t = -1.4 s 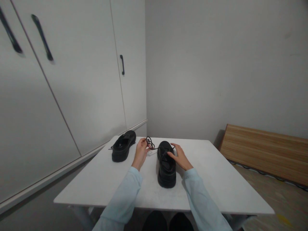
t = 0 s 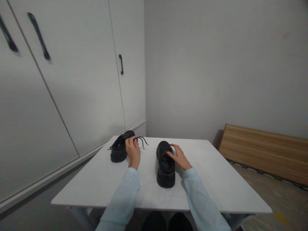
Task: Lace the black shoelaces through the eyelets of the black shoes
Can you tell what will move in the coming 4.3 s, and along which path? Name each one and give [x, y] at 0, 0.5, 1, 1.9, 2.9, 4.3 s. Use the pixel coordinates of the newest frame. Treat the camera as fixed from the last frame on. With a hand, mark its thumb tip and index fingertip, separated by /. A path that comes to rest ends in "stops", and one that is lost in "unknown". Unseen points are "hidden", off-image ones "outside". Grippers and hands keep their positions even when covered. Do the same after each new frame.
left hand: [136, 140]/[138, 137] [138, 138]/[141, 136] [140, 141]/[143, 140] [155, 145]/[155, 143] [170, 164]/[170, 163] unknown

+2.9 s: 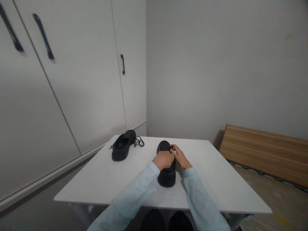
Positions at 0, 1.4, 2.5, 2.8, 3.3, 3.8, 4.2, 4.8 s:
gray insole: hidden hidden [167, 161] [167, 161] [166, 161] [165, 158] [165, 167] [165, 167]

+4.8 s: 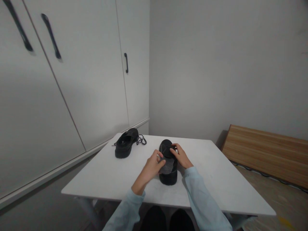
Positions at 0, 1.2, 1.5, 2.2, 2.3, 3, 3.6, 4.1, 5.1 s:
gray insole: [167, 166] [154, 190] [155, 177] [160, 170] [160, 170] [166, 154] [147, 138] [141, 146] [141, 146]
left hand: [165, 161]/[163, 158] [150, 192]/[149, 182] [153, 181]/[151, 169] [158, 168]/[155, 156] [158, 165]/[155, 154] [163, 150]/[162, 144] [144, 138]/[143, 134] [138, 146]/[137, 141] [140, 146]/[140, 145]

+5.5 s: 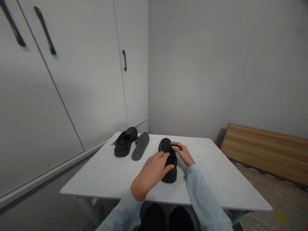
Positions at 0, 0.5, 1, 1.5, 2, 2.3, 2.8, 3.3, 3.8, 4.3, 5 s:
black shoe: [167, 160] [168, 159] [168, 159] [165, 155] [153, 145] [144, 141] [141, 143] stops
left hand: [171, 165]/[170, 155] [173, 175]/[173, 166] [173, 173]/[174, 164] [166, 163]/[168, 158] [152, 151]/[155, 147] [145, 147]/[147, 144] [141, 148]/[142, 144] [143, 148]/[142, 143] [166, 151]/[165, 149] [172, 160]/[175, 156] [163, 151]/[166, 150]
right hand: [173, 147]/[171, 144] [176, 148]/[174, 146] [177, 152]/[174, 149] [178, 153]/[174, 150] [178, 152]/[175, 151] [177, 152]/[175, 151] [177, 153]/[174, 152] [177, 153]/[174, 152] [176, 154]/[173, 152] stops

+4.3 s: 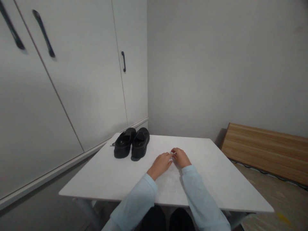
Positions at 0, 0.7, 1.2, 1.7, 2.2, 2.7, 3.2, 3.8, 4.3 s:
black shoe: [140, 143] [140, 143] [140, 143] [140, 143] [140, 143] [141, 142] [151, 141] [169, 152] [170, 158]
left hand: [171, 161]/[174, 157] [163, 152]/[165, 151] [149, 144]/[149, 140] [141, 151]/[142, 143] [141, 150]/[143, 143] [142, 148]/[144, 142] [152, 149]/[154, 142] [172, 165]/[175, 158] [175, 170]/[177, 162]
right hand: [174, 155]/[171, 153] [175, 155]/[171, 153] [175, 154]/[171, 153] [176, 155]/[171, 153] [175, 155]/[171, 153] [175, 155]/[171, 153] [175, 153]/[171, 149] [179, 142]/[176, 142] [175, 143]/[174, 143]

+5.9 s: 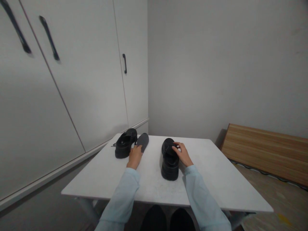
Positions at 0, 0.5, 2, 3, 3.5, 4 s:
gray insole: [141, 146] [149, 149] [175, 166] [180, 179] [173, 186] [164, 189]
left hand: [141, 153]/[142, 146] [148, 155]/[149, 148] [170, 163]/[172, 153] [172, 147]/[174, 145] [170, 153]/[173, 152] [172, 158]/[176, 158]
right hand: [173, 147]/[173, 144] [173, 147]/[173, 144] [182, 142]/[182, 145] [177, 144]/[175, 148] [171, 150]/[170, 145] [171, 155]/[171, 147]

